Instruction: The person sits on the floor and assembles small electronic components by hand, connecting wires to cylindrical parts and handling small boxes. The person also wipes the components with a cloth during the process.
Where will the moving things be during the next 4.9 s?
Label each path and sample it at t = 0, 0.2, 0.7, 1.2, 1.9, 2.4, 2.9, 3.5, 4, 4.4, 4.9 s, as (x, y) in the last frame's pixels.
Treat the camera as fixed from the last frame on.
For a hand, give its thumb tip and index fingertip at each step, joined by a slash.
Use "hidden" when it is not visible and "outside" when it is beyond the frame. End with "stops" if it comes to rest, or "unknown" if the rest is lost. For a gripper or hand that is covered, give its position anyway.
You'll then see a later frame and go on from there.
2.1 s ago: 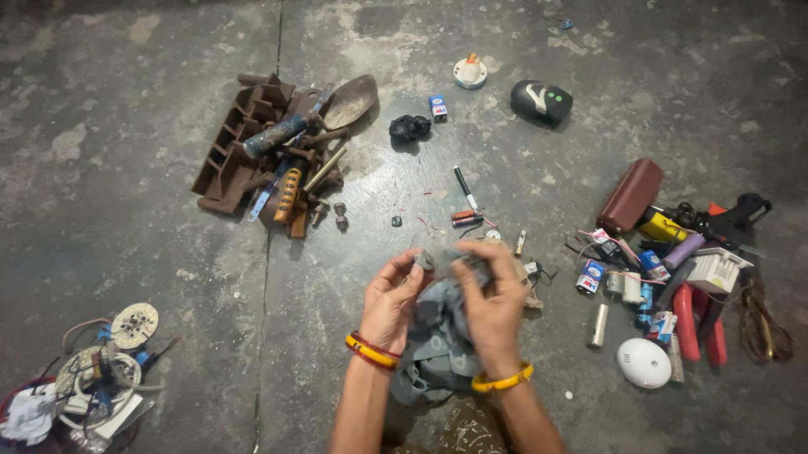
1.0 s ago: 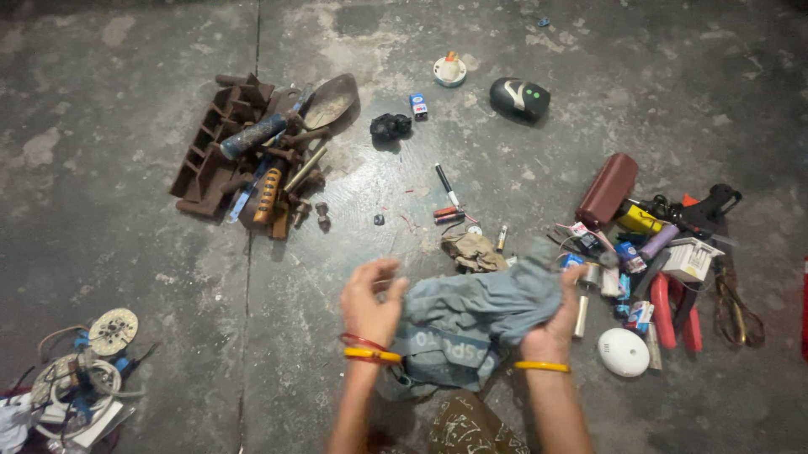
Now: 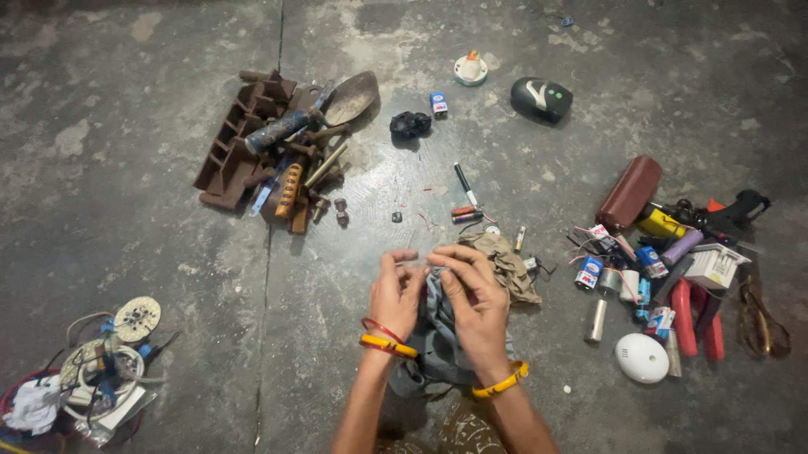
blue-grey cloth: (442, 334) (442, 328) (447, 332) (443, 328) (455, 329) (454, 325) (468, 335) (492, 318) (400, 271) (350, 259) (350, 259)
beige cloth: (508, 265) (508, 265) (508, 265) (508, 265) (508, 265) (508, 265) (508, 265) (508, 265) (508, 265) (508, 265) (482, 294)
small metal motor with yellow end: (425, 264) (430, 266) hidden hidden (437, 276) (449, 271) (461, 267) (516, 279) (566, 290) (609, 300) (609, 300)
small silver motor with black wires: (530, 264) (530, 264) (530, 264) (530, 264) (530, 264) (530, 264) (530, 264) (530, 264) (530, 264) (528, 275) (435, 257)
left hand: (423, 270)/(410, 255) (435, 277)/(429, 258) (442, 295)/(451, 271) (428, 287)/(435, 265) (445, 281)/(439, 273) (441, 269)/(442, 291) (448, 262)/(455, 277) (487, 340)/(501, 290) (346, 251)/(339, 241) (454, 286)/(458, 275) (432, 267)/(434, 252)
right hand: (443, 274)/(434, 260) (457, 267)/(449, 255) (466, 263)/(468, 244) (444, 272)/(450, 265) (465, 278)/(464, 273) (450, 290)/(460, 272) (474, 297)/(474, 247) (600, 278)/(612, 270) (569, 286)/(581, 266) (530, 274)/(534, 259) (492, 281)/(513, 257)

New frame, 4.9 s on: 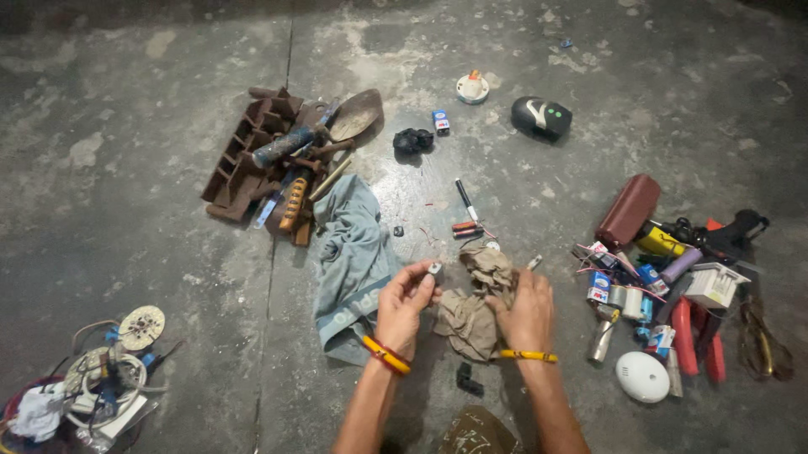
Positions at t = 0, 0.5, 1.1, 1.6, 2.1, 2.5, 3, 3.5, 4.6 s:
blue-grey cloth: (351, 267) (351, 267) (365, 259) (407, 297) (388, 294) (388, 294) (409, 317) (275, 306) (263, 311)
beige cloth: (477, 305) (444, 306) (504, 328) (504, 328) (504, 328) (504, 328) (504, 328) (504, 328) (474, 308)
small silver motor with black wires: (434, 269) (412, 269) (322, 272) (379, 282) hidden hidden hidden hidden hidden
round flat silver motor: (492, 246) (492, 246) (492, 246) (492, 246) (492, 246) (488, 252) (393, 241) (378, 232) (415, 291)
left hand: (431, 279)/(434, 264) (414, 278)/(402, 263) (329, 282)/(322, 265) (377, 289)/(378, 271) (502, 273)/(505, 230) (478, 259)/(487, 243) (382, 253)/(386, 232) (367, 236)/(375, 216) (415, 296)/(418, 277)
right hand: (490, 293)/(511, 270) (458, 292)/(464, 248) (335, 276)/(347, 260) (414, 247)/(415, 260) (560, 253)/(555, 255) (560, 268)/(566, 259) (429, 288)/(435, 273) (348, 312)/(334, 289) (422, 288)/(427, 281)

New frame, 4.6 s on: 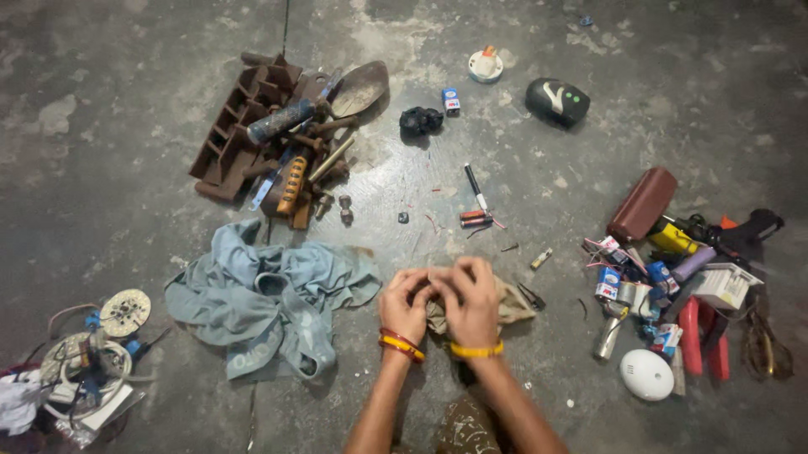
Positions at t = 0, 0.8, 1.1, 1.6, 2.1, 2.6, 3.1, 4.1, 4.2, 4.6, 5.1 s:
beige cloth: (492, 305) (476, 317) (474, 314) (473, 316) (475, 318) (467, 324) (471, 330) (464, 337) (464, 340) (463, 334) (464, 332)
left hand: (426, 287)/(430, 268) (438, 290)/(432, 276) (437, 284)/(431, 274) (432, 286)/(426, 265) (427, 287)/(425, 271) (431, 288)/(424, 272) (425, 295)/(426, 281) (418, 291)/(420, 274) (415, 291)/(419, 275) (412, 295)/(414, 280) (426, 295)/(422, 280)
right hand: (437, 281)/(443, 274) (445, 265)/(448, 259) (444, 283)/(447, 276) (437, 278)/(444, 273) (438, 269)/(446, 272) (439, 266)/(444, 271) (450, 261)/(454, 273) (442, 293)/(439, 289) (453, 286)/(449, 280) (434, 285)/(431, 279) (445, 279)/(443, 271)

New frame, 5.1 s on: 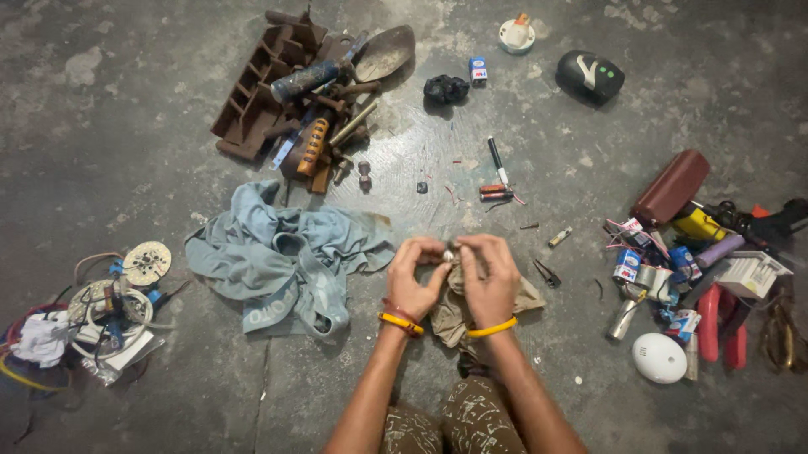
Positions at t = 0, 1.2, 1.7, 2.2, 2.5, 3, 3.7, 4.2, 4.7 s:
blue-grey cloth: (285, 259) (285, 259) (285, 259) (285, 259) (285, 259) (290, 261) (323, 260) (327, 266) (327, 266)
round flat silver motor: (449, 253) hidden hidden (437, 261) (372, 248) (297, 256) (382, 252) (446, 249) hidden
left hand: (442, 266)/(440, 251) (437, 272)/(444, 251) (432, 271)/(443, 252) (436, 270)/(435, 252) (374, 266)/(371, 234) (296, 263)/(299, 245) (396, 275)/(401, 242) (447, 262)/(440, 222) (559, 271)/(557, 222)
right hand: (464, 250)/(461, 242) (444, 270)/(455, 260) (443, 271)/(454, 259) (497, 253)/(506, 236) (426, 234)/(428, 218) (336, 262)/(347, 255) (404, 260)/(422, 254) (476, 232)/(469, 229) (680, 239)/(713, 240)

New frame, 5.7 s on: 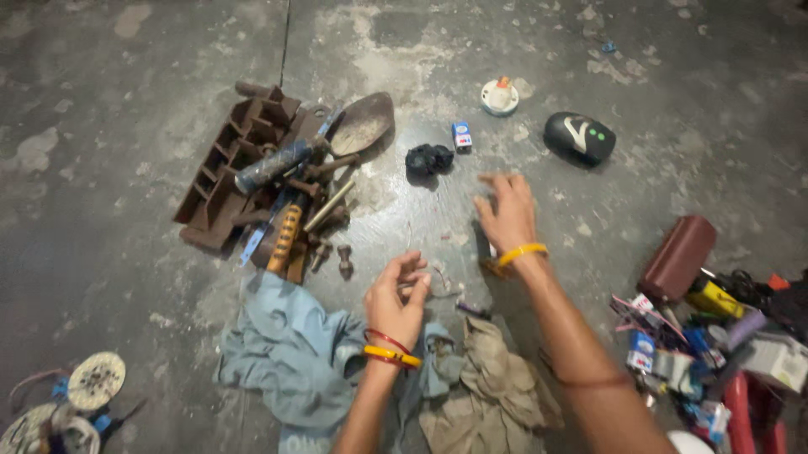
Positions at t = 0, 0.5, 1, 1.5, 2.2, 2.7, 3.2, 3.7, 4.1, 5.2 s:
beige cloth: (486, 393) (486, 393) (486, 393) (488, 424) (476, 408) (494, 388) (478, 400) (477, 409) (476, 404) (471, 400)
blue and white 9V battery: (462, 136) (456, 174) (349, 310) (437, 371) (422, 343) (425, 338) (427, 342) (438, 346) (435, 348) (428, 355)
left hand: (424, 280)/(416, 255) (414, 239)/(418, 228) (336, 318)/(340, 284) (432, 386)/(432, 346) (415, 356)/(426, 329) (417, 350)/(424, 324) (426, 355)/(424, 326) (439, 362)/(432, 337) (432, 358)/(434, 336) (441, 371)/(426, 328)
right hand: (476, 203)/(482, 177) (454, 197)/(452, 166) (431, 334)/(441, 310) (522, 392)/(534, 368) (438, 374)/(431, 369) (430, 337)/(425, 330) (433, 319)/(431, 312) (441, 330)/(437, 324) (442, 363)/(436, 357) (443, 356)/(447, 344)

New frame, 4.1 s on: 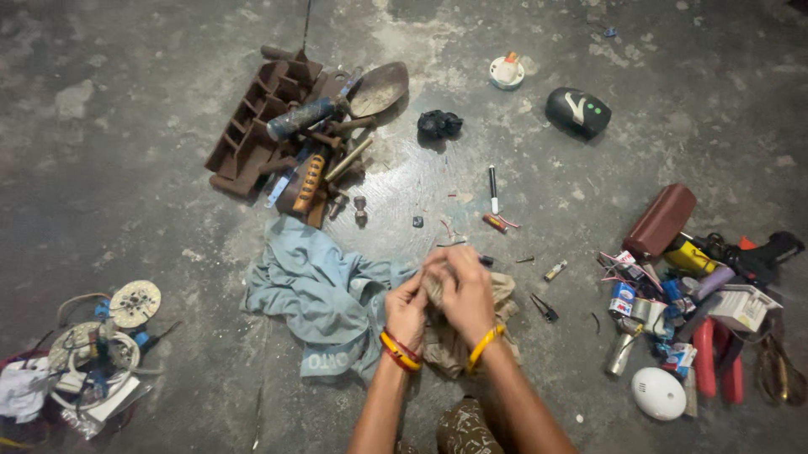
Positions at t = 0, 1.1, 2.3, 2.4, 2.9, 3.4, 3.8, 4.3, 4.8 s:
beige cloth: (467, 322) (462, 322) (461, 331) (470, 325) (475, 323) (468, 322) (465, 327) (478, 349) (474, 339)
blue and white 9V battery: (434, 273) (428, 275) (432, 278) (435, 269) (437, 268) (429, 272) (433, 273) (424, 262) (409, 260)
left hand: (431, 283)/(433, 266) (438, 287)/(427, 253) (438, 293)/(434, 255) (436, 294)/(436, 254) (425, 294)/(435, 254) (426, 295)/(430, 252) (436, 293)/(423, 248) (425, 269)/(429, 251) (395, 257)/(412, 254)
right hand: (440, 269)/(436, 263) (441, 268)/(445, 258) (445, 270)/(444, 264) (448, 288)/(444, 280) (443, 302)/(435, 288) (447, 299)/(438, 285) (449, 262)/(438, 250) (462, 286)/(461, 272) (457, 265)/(463, 251)

